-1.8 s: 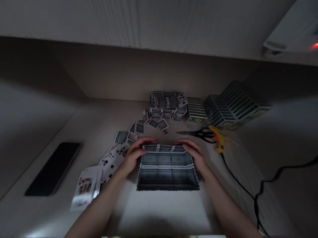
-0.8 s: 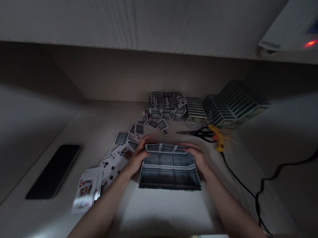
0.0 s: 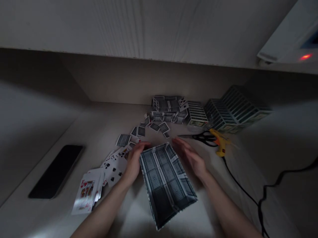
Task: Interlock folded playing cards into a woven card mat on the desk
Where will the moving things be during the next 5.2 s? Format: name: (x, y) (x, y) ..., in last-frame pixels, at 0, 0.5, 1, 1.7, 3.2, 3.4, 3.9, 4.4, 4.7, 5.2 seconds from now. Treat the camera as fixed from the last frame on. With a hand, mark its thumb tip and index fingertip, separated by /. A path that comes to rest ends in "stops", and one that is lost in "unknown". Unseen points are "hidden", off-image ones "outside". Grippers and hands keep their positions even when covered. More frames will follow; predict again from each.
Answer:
woven playing-card tray: (167, 183) (175, 186) (172, 186) (177, 178) (169, 164) (168, 165) (168, 166) (167, 165) (167, 166) (167, 169)
left hand: (143, 146)/(149, 145) (151, 154)/(154, 151) (156, 161)/(159, 151) (158, 174)/(156, 140) (151, 155)/(152, 139) (147, 157)/(152, 143) (152, 144)/(151, 148) (154, 143)/(153, 145) (153, 143)/(153, 145) (157, 144)/(156, 147)
right hand: (186, 149)/(177, 139) (180, 152)/(178, 145) (177, 156)/(173, 147) (186, 153)/(181, 145) (188, 152)/(182, 141) (186, 153)/(181, 141) (182, 144)/(180, 147) (180, 143)/(179, 144) (173, 147)/(167, 145) (166, 147)/(164, 151)

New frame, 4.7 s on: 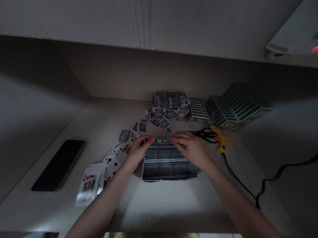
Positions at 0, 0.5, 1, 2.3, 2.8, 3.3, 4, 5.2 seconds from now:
woven playing-card tray: (168, 161) (168, 164) (172, 157) (165, 149) (165, 149) (165, 150) (163, 163) (164, 164)
pile of face-up playing cards: (103, 173) (103, 173) (103, 173) (103, 173) (103, 173) (103, 173) (103, 173) (124, 152)
left hand: (155, 139)/(154, 141) (158, 140)/(157, 143) (141, 134)/(147, 132) (141, 138)/(146, 129) (145, 137)/(149, 129) (152, 141)/(144, 128) (145, 138)/(148, 135) (144, 150)/(134, 138)
right hand: (174, 142)/(168, 141) (167, 143)/(165, 146) (176, 138)/(181, 143) (182, 136)/(172, 131) (180, 137)/(172, 130) unknown

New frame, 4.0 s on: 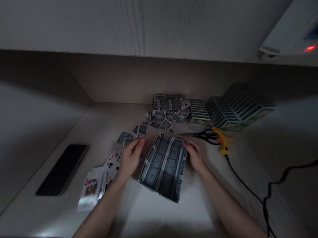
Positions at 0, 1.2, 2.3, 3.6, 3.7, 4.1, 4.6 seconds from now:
woven playing-card tray: (164, 166) (165, 167) (170, 170) (171, 170) (172, 170) (179, 172) (178, 173)
pile of face-up playing cards: (100, 180) (125, 155) (131, 154) (142, 160) (145, 158) (155, 159) (141, 138)
left hand: (145, 141)/(148, 138) (145, 153)/(135, 141) (135, 157)/(109, 147) (143, 157)/(140, 146) (146, 158)/(143, 142) (155, 161)/(151, 135) (131, 149)/(139, 128)

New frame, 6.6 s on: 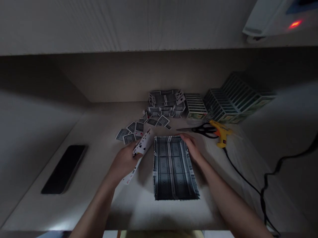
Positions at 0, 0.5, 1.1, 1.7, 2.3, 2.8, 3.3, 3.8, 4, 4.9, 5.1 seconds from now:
pile of face-up playing cards: (140, 151) (123, 144) (132, 149) (134, 148) (136, 153) (132, 146) (137, 147) (139, 147) (133, 145) (132, 148) (132, 148)
left hand: (140, 153)/(141, 146) (133, 148)/(130, 144) (140, 150)/(128, 141) (139, 149)/(133, 143) (131, 160)/(136, 146) (138, 147)/(128, 136) (141, 151)/(135, 141) (142, 151)/(130, 140) (133, 151)/(131, 138) (135, 151)/(127, 143) (136, 152)/(128, 145)

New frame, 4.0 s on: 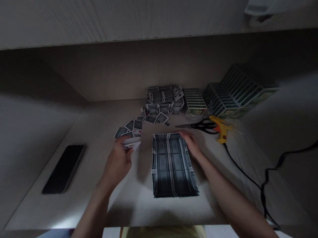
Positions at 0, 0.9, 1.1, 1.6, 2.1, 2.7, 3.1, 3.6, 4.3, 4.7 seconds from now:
woven playing-card tray: (173, 165) (174, 165) (174, 166) (174, 165) (174, 166) (168, 166) (166, 167) (164, 167) (166, 153) (162, 155)
pile of face-up playing cards: (131, 143) (131, 146) (131, 146) (103, 150) (102, 146) (104, 154) stops
left hand: (132, 149)/(130, 136) (134, 149)/(126, 141) (135, 150)/(127, 143) (106, 148)/(101, 137) (110, 148)/(101, 147) (132, 137)/(131, 129) (150, 137)/(155, 136) (151, 136)/(156, 133) (123, 133)/(140, 133) (133, 138)/(142, 138)
right hand: (181, 133)/(176, 136) (181, 133)/(176, 135) (181, 133)/(176, 136) (180, 132)/(176, 136) (181, 133)/(176, 135) (177, 132)/(170, 135) (176, 133)/(167, 134) (176, 134)/(168, 135) (195, 135)/(189, 138) (184, 139)/(179, 125)

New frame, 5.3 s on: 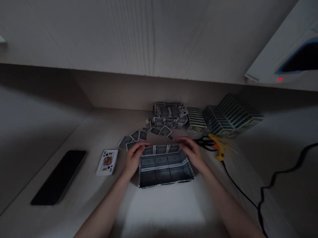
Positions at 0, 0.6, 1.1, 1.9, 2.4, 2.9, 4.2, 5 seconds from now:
woven playing-card tray: (165, 165) (164, 167) (164, 168) (164, 166) (166, 167) (168, 172) (170, 176) (170, 179)
strip of joined playing cards: (170, 110) (170, 110) (174, 117) (185, 137) (195, 137) (195, 137) (181, 130) (171, 149)
left hand: (145, 146)/(149, 146) (145, 145)/(150, 146) (145, 146)/(150, 147) (145, 145)/(148, 146) (148, 156)/(150, 149) (149, 154)/(149, 152) (151, 164)/(158, 156) (149, 159)/(151, 159)
right hand: (181, 145)/(177, 140) (174, 115)/(167, 111) unknown

